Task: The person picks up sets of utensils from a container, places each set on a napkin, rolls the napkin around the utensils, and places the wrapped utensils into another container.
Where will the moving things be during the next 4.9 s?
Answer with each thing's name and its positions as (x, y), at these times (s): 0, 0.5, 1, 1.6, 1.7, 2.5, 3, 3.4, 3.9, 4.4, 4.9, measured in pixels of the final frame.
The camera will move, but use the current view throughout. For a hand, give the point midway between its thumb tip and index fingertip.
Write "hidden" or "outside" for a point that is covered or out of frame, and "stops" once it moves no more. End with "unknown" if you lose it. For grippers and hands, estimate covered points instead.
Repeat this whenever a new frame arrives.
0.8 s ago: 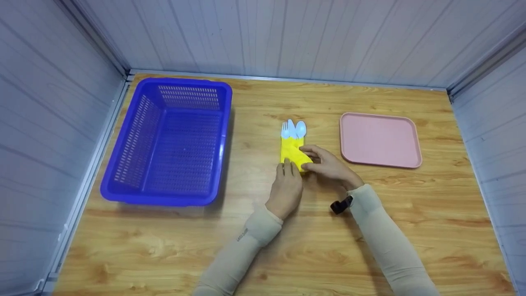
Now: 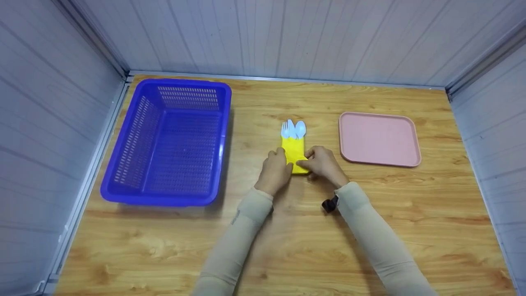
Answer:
light blue cutlery set wrapped in yellow napkin: (294, 147) (294, 147) (294, 149) (296, 149) (296, 148) (296, 158) (291, 159) (288, 152) (286, 148) (294, 147) (304, 149)
left hand: (285, 157) (287, 157) (288, 160) (289, 158) (290, 160) (293, 169) (292, 168) (290, 161) (289, 156) (296, 158) (301, 161)
right hand: (299, 159) (298, 159) (299, 160) (300, 164) (301, 165) (301, 176) (301, 175) (306, 168) (304, 169) (308, 166) (309, 171)

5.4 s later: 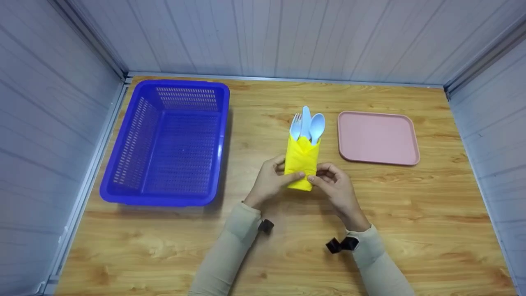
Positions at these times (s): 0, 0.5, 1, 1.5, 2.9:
light blue cutlery set wrapped in yellow napkin: (303, 150) (301, 147) (240, 105) (197, 112) (205, 136)
left hand: (300, 164) (297, 162) (238, 126) (194, 123) (191, 139)

